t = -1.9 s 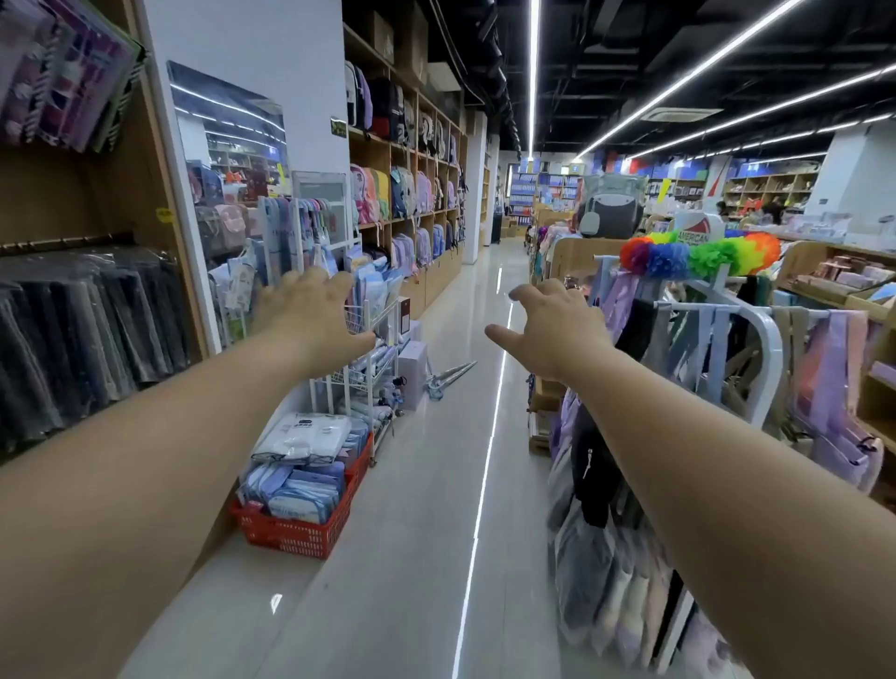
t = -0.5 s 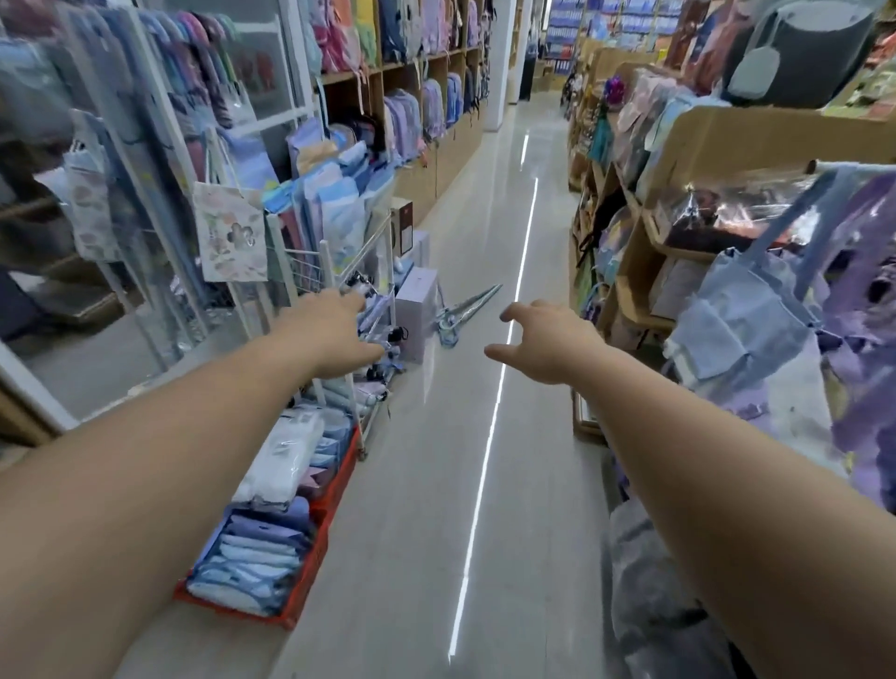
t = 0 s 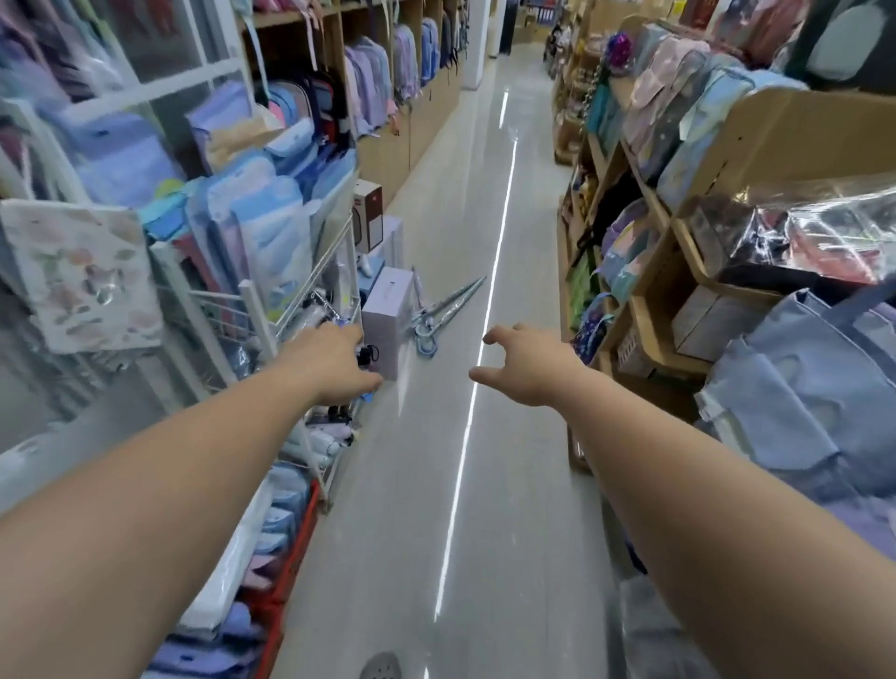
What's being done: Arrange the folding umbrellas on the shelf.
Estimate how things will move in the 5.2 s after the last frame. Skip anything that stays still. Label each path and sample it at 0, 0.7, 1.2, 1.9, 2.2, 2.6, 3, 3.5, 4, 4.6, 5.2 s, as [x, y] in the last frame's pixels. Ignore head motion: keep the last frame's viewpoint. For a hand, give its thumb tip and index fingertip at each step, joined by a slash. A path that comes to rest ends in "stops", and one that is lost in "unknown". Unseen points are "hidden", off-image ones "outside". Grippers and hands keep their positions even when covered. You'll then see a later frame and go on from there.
pale blue folding umbrella: hidden hidden [305, 349] [305, 349] [305, 349] [306, 351] [310, 349] [312, 349] [316, 339] [314, 301] [317, 298]
white folding umbrella in clear wrap with barcode tag: hidden hidden hidden [318, 291] [318, 291] [313, 324] [311, 327] [311, 328] [316, 298] [332, 273] [335, 279]
left hand: [381, 381]/[355, 356] [399, 277]/[372, 275] [362, 292]/[337, 300] [346, 318]/[323, 328] [319, 334]/[291, 340] [310, 340]/[289, 352] [327, 343]/[296, 346] [324, 344]/[298, 340] [340, 333]/[312, 331] [334, 316]/[323, 303] [331, 303]/[307, 296]
right hand: [470, 368]/[487, 335] [435, 252]/[434, 242] [386, 262]/[386, 259] [349, 298]/[334, 299] [320, 321]/[302, 322] [306, 332]/[290, 327] [303, 334]/[282, 331] [302, 330]/[285, 328] [314, 300]/[300, 298] [331, 280]/[319, 273] [332, 296]/[323, 279]

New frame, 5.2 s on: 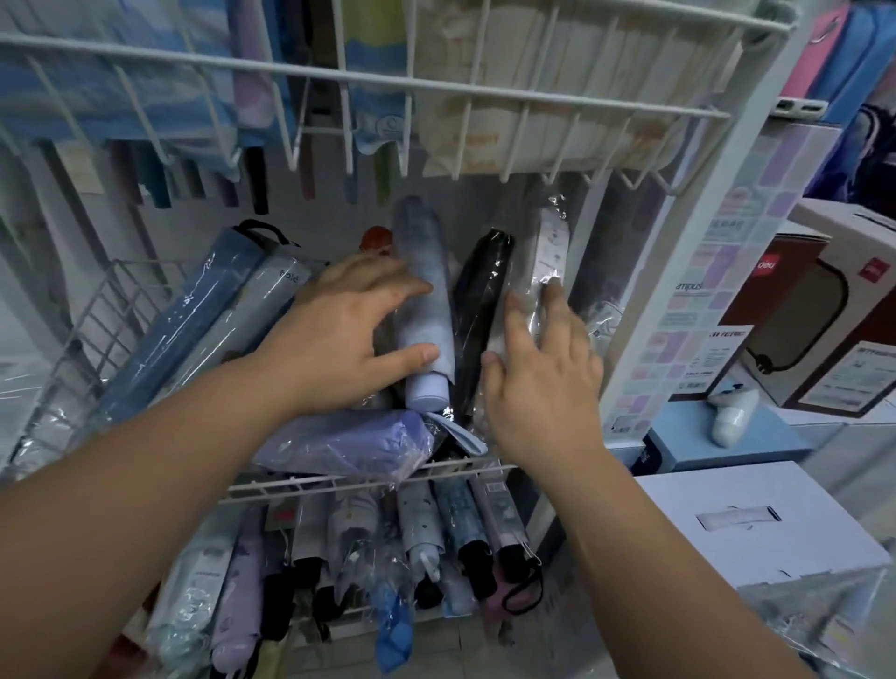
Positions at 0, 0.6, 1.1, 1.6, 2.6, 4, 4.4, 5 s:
pale blue folding umbrella: [423, 308] [407, 312] [418, 309] [392, 291] stops
white folding umbrella in clear wrap with barcode tag: [532, 308] [512, 337] [514, 341] [509, 325] stops
mint green folding umbrella: [142, 438] [142, 438] [142, 438] [142, 438] [174, 347] [278, 320] [282, 320] [272, 315]
left hand: [433, 348]/[423, 289] [390, 390]/[397, 313] [447, 376]/[449, 301] [209, 366]/[193, 309] [235, 368]/[227, 341] [313, 425]/[298, 317] [316, 425]/[305, 315] [304, 398]/[291, 317]
right hand: [489, 350]/[516, 294] [467, 338]/[469, 297] [477, 353]/[491, 295] [222, 359]/[227, 286] [291, 334]/[261, 273] [302, 345]/[310, 314] [283, 301]/[297, 279] [309, 346]/[286, 311]

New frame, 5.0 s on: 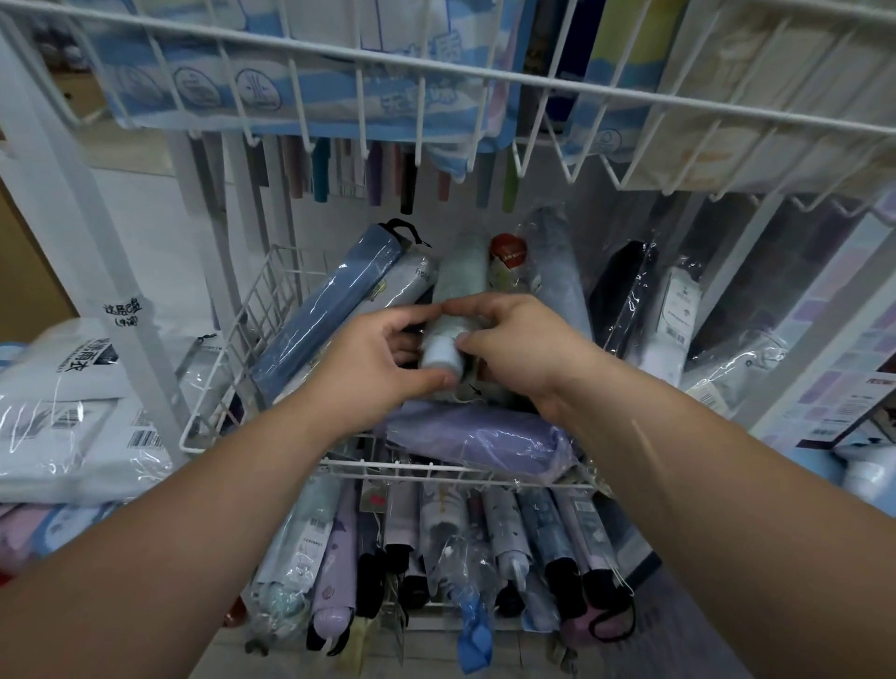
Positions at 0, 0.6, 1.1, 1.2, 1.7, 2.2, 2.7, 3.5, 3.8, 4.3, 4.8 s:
steel blue folding umbrella with black loop: [326, 311] [331, 291] [336, 292] [339, 293] [334, 296] [275, 344] [272, 338] [279, 316] stops
light gray folding umbrella: [385, 297] [385, 297] [385, 297] [385, 297] [385, 297] [385, 297] [385, 297] [373, 316] [359, 309] [298, 366] [309, 377]
left hand: [445, 389]/[436, 313] [327, 343]/[336, 312] [333, 335]/[347, 274] [336, 332]/[351, 274] [332, 310]/[341, 262] [311, 380]/[305, 312] [286, 381]/[286, 357] [369, 336]/[386, 287] [360, 319]/[375, 264] [332, 352]/[321, 308] [362, 355]/[352, 321]
right hand: [461, 342]/[439, 306] [412, 337]/[402, 306] [377, 377]/[327, 330] [382, 373]/[338, 328] [377, 364]/[341, 330] [376, 331]/[344, 307] [369, 326]/[345, 295] [418, 380]/[391, 328] [421, 373]/[391, 332] [429, 379]/[396, 333] [453, 335]/[456, 290]

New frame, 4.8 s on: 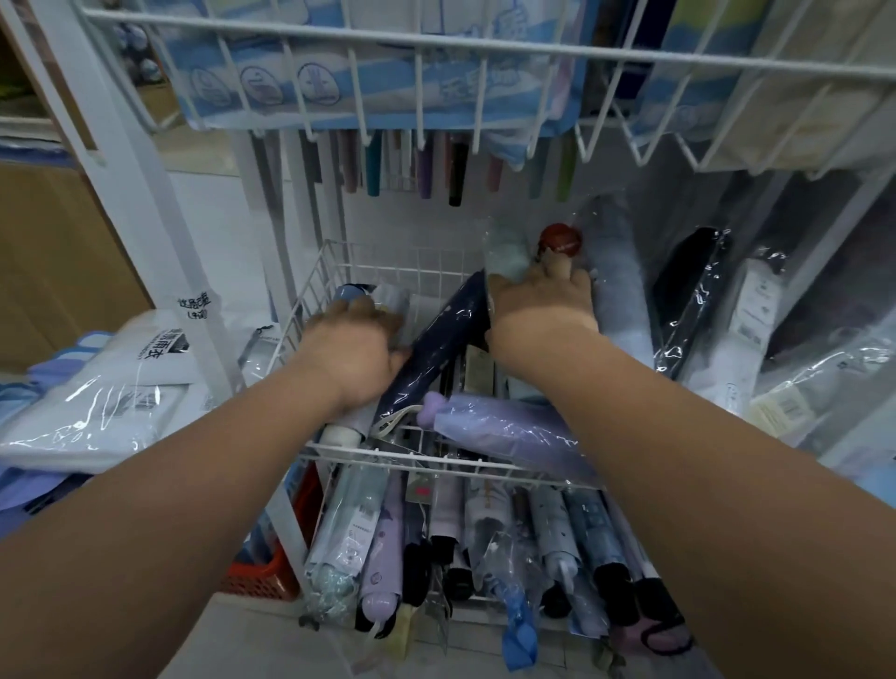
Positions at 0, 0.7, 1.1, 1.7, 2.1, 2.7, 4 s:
mint green folding umbrella: [514, 308] [524, 309] [442, 300] [304, 345] [317, 344] [327, 334] [327, 334]
light gray folding umbrella: [364, 371] [317, 390] [317, 390] [317, 390] [317, 390] [317, 390] hidden
navy folding umbrella: [437, 343] [437, 343] [437, 343] [437, 343] [437, 343] [446, 339] [409, 367]
purple folding umbrella: [507, 431] [507, 431] [507, 431] [507, 431] [507, 431] [507, 431] [479, 356]
left hand: [411, 348]/[400, 315] [517, 315]/[502, 271] [436, 295]/[431, 259] [325, 352]/[338, 335] [329, 347]/[342, 330] [434, 366]/[466, 315] [429, 366]/[421, 328]
right hand: [502, 330]/[505, 284] [535, 313]/[524, 298] [443, 290]/[459, 257] [325, 356]/[344, 314] [399, 327]/[391, 314] [453, 385]/[457, 366] [453, 314]/[478, 290]

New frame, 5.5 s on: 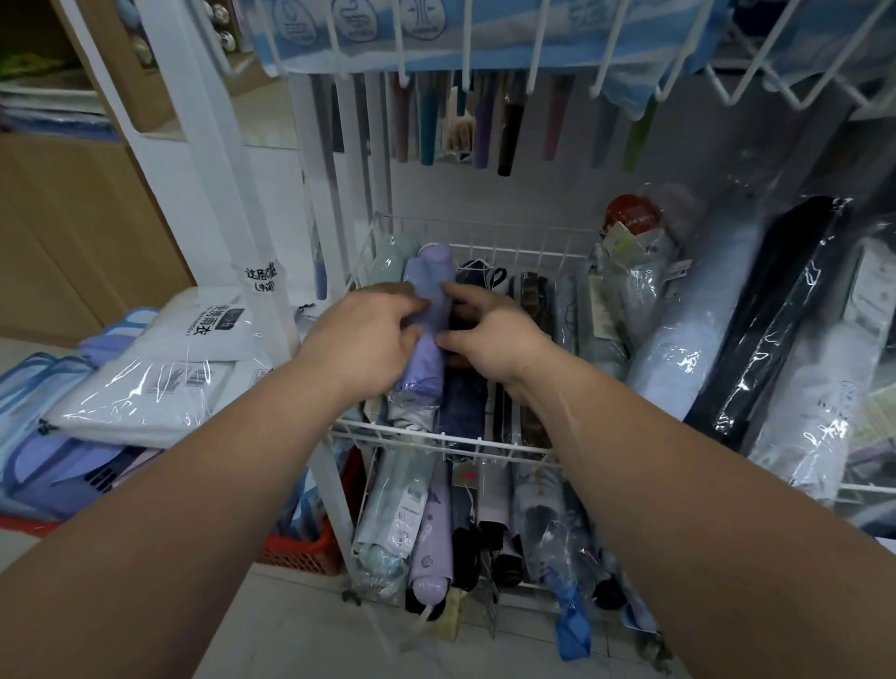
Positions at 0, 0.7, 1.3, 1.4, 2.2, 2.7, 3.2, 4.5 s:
pale blue folding umbrella: [696, 319] [696, 319] [733, 345] [738, 335] [642, 312] [521, 330] [501, 332] [496, 343]
purple folding umbrella: [424, 333] [429, 332] [466, 319] [466, 319] [466, 319] [466, 319] [466, 319] [447, 324]
left hand: [418, 326]/[427, 298] [448, 342]/[466, 319] [687, 326]/[693, 273] [687, 342]/[695, 277] [604, 322]/[594, 251] [517, 332]/[499, 282] [490, 347]/[481, 289] [447, 352]/[458, 325]
right hand: [435, 344]/[443, 292] [504, 351]/[495, 325] [697, 311]/[736, 267] [704, 310]/[735, 257] [606, 271]/[636, 207] [509, 308]/[518, 252] [487, 334]/[487, 269] [462, 344]/[482, 269]

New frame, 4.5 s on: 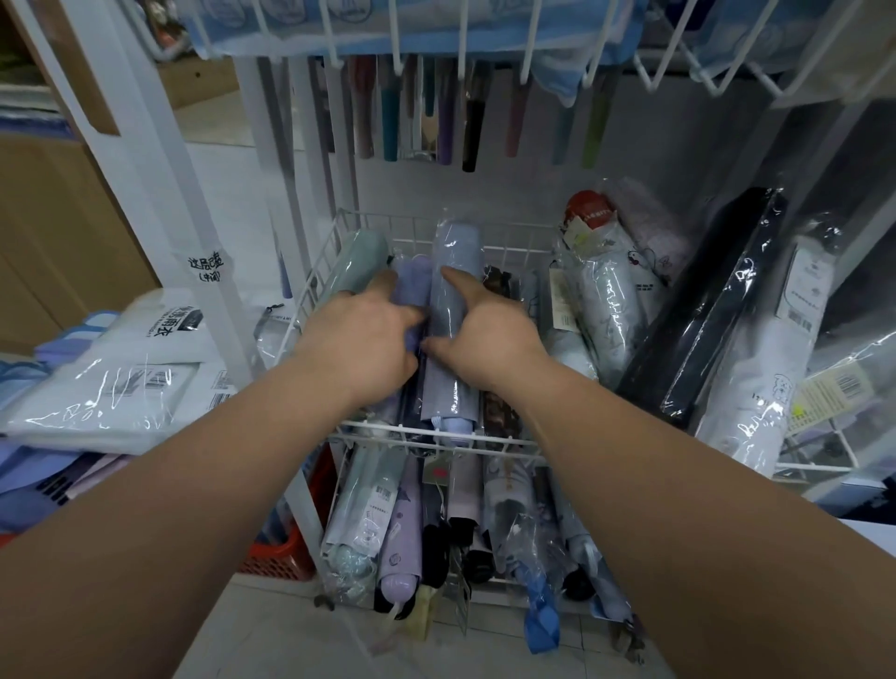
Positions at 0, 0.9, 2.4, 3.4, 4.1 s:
pale blue folding umbrella: [452, 333] [435, 329] [472, 317] stops
white folding umbrella in clear wrap with barcode tag: [770, 357] [770, 357] [770, 357] [743, 389] [738, 387]
purple folding umbrella: [403, 315] [385, 308] [382, 323] stops
black folding umbrella in clear wrap: [704, 311] [704, 311] [704, 311] [721, 313] [709, 280]
left hand: [409, 346]/[420, 320] [400, 347]/[387, 314] [575, 335]/[537, 302] [704, 351]/[734, 264] [687, 322]/[717, 230]
right hand: [423, 338]/[444, 264] [414, 327]/[431, 260] [573, 303]/[577, 278] [727, 313]/[762, 246] [716, 291]/[750, 240]

